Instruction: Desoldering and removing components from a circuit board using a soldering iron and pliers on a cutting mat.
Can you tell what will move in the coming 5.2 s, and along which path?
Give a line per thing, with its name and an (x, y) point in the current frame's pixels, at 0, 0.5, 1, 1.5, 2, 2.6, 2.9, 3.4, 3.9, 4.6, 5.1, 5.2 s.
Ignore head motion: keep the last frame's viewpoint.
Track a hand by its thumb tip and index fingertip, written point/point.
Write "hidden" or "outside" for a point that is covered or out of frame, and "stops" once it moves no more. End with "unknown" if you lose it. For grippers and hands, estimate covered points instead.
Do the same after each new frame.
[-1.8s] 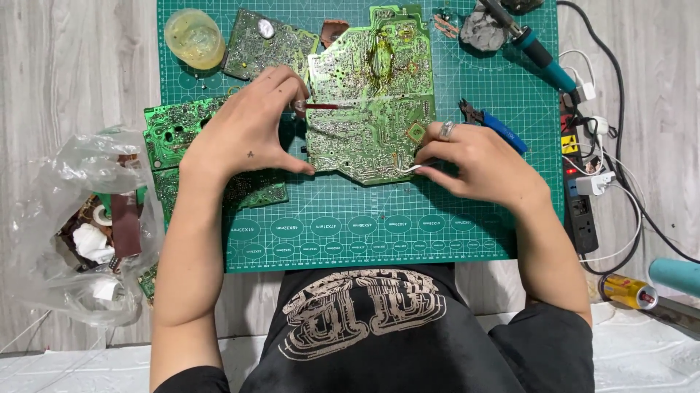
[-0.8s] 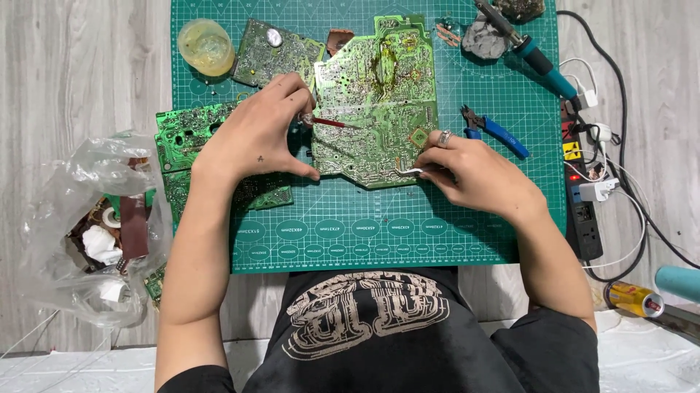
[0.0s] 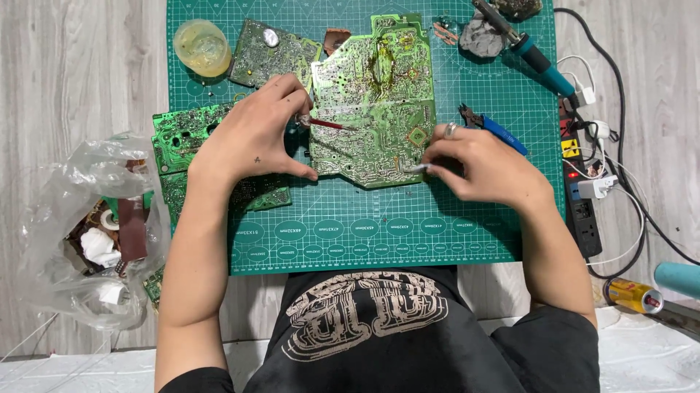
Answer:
metal tweezers: (431, 166) (433, 169) (431, 167) (431, 167) (433, 165) (432, 173) (438, 166) (441, 155) (446, 141) (433, 153) stops
right hand: (434, 170)/(430, 161) (434, 175)/(430, 168) (435, 173)/(429, 165) (435, 172)/(430, 163) (438, 170)/(432, 161) (439, 178)/(432, 170) (445, 171)/(435, 164) (446, 163)/(439, 151) (442, 149)/(440, 140) (435, 155)/(427, 154) stops

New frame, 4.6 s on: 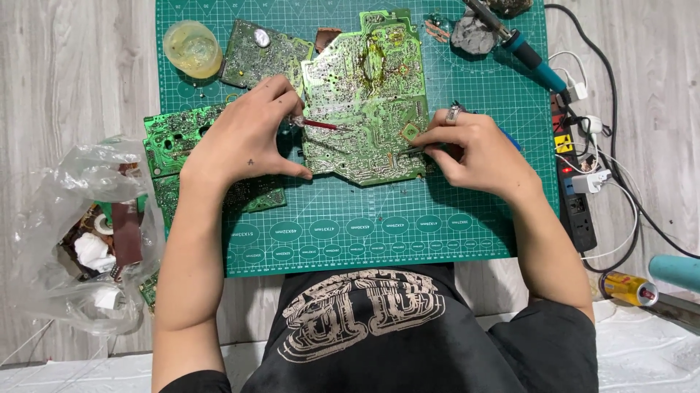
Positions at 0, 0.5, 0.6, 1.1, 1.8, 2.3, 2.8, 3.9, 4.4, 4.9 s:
metal tweezers: (427, 148) (426, 147) (426, 147) (425, 146) (427, 147) (427, 145) (438, 137) (467, 87) (456, 82) (456, 83)
right hand: (429, 150)/(421, 150) (428, 147)/(418, 147) (428, 148)/(419, 150) (428, 149)/(418, 150) (428, 149)/(419, 149) (430, 147)/(420, 146) (439, 139)/(430, 138) (465, 89)/(458, 79) (455, 89)/(451, 79) (456, 89)/(451, 77)

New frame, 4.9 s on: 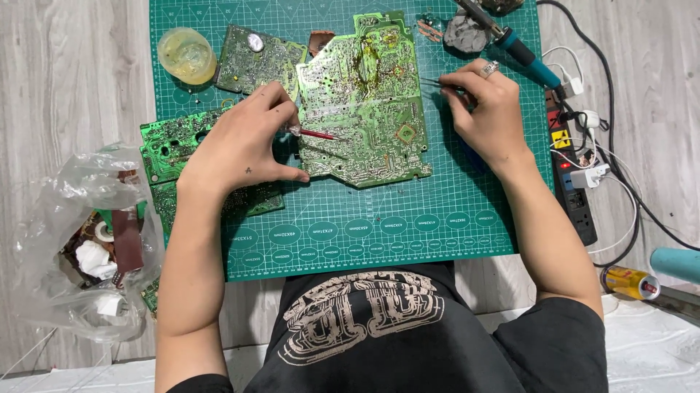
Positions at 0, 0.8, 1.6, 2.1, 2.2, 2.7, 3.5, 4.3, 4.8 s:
red-shaft screwdriver with clear handle: (299, 131) (298, 132) (298, 131) (298, 134) (298, 133) (299, 134) (298, 144) stops
metal tweezers: (447, 86) (418, 146) (420, 145) (414, 151) (414, 149) (415, 148) (417, 147) (412, 154) (416, 158)
right hand: (447, 93)/(442, 81) (413, 140)/(418, 140) (411, 140)/(419, 142) (406, 147)/(416, 149) (406, 148)/(414, 148) (405, 151)/(412, 149) (407, 153)/(413, 148) (404, 158)/(409, 155) (409, 155)/(418, 157)

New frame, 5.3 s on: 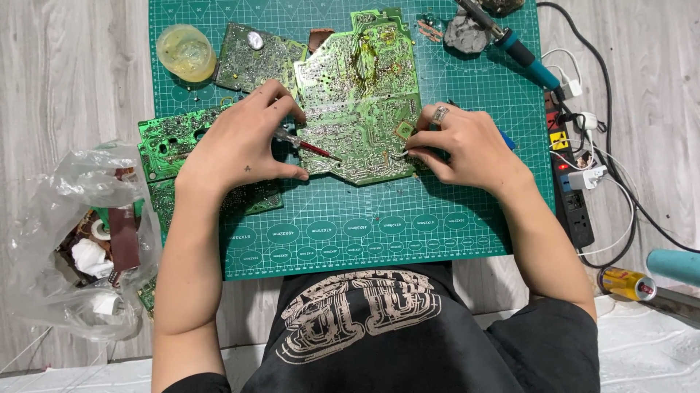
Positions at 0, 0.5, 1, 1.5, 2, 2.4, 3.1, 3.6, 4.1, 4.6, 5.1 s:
metal tweezers: (416, 152) (416, 151) (421, 154) (413, 159) (424, 133) (412, 151) (411, 164) (409, 165) (415, 166) (412, 170) (468, 102)
left hand: (301, 179)/(295, 124) (302, 179)/(295, 123) (301, 177)/(293, 122) (295, 177)/(292, 115) (296, 179)/(297, 111) (296, 179)/(299, 109) (296, 178)/(302, 107) (297, 178)/(302, 107) (299, 178)/(301, 111) (300, 178)/(302, 112) (300, 143)/(299, 109)
right hand: (410, 148)/(418, 151) (409, 147)/(416, 150) (411, 161)/(420, 155) (405, 163)/(409, 156) (421, 138)/(418, 131) (414, 150)/(402, 145) (412, 162)/(406, 155) (410, 170)/(406, 163) (417, 167)/(415, 160) (409, 168)/(404, 161) (463, 104)/(473, 93)

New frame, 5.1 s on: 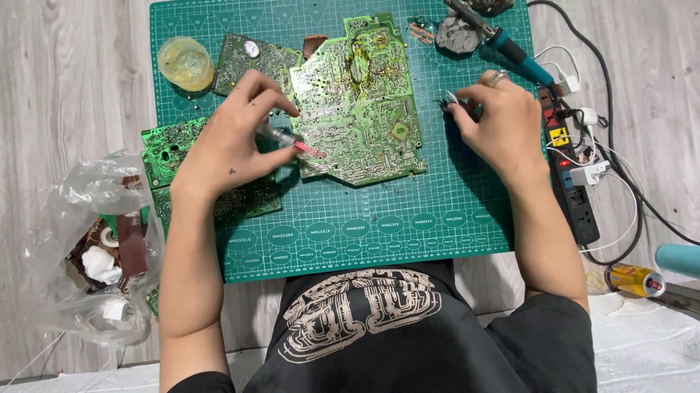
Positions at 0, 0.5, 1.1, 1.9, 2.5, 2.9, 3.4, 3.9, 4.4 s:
red-shaft screwdriver with clear handle: (291, 142) (359, 139) (442, 126) (435, 144) (434, 141) (442, 142) (425, 151) (447, 143) (440, 143)
left hand: (295, 148)/(292, 115) (345, 140)/(347, 141) (329, 127)/(341, 125) (317, 179)/(307, 75) (318, 179)/(303, 75) (320, 180)/(301, 77) (321, 181)/(304, 79) stops
right hand: (454, 105)/(463, 93) (400, 147)/(392, 143) (417, 139)/(419, 132) (432, 136)/(457, 109) (430, 134)/(457, 114) (446, 130)/(475, 114) (428, 144)/(451, 122) (443, 136)/(469, 113) (444, 132)/(471, 115)

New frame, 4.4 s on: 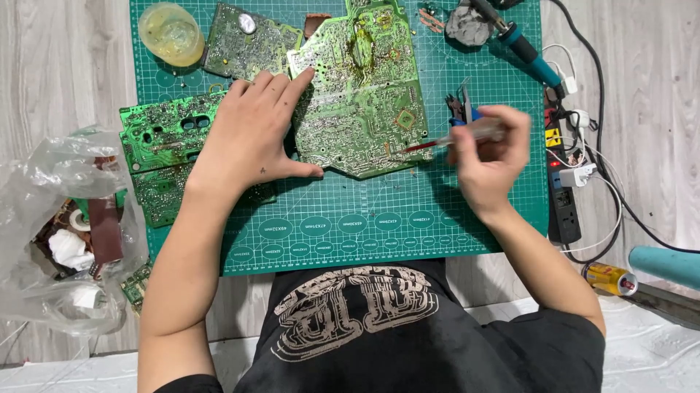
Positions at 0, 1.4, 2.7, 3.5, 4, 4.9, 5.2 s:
red-shaft screwdriver with clear handle: (448, 140) (445, 144) (445, 143) (441, 147) (432, 150) (437, 147) (438, 148)
right hand: (453, 128)/(484, 113) (449, 134)/(480, 132) (451, 133)/(480, 128) (446, 139)/(476, 135) (440, 139)/(466, 133) (445, 136)/(473, 131) (445, 138)/(474, 133)

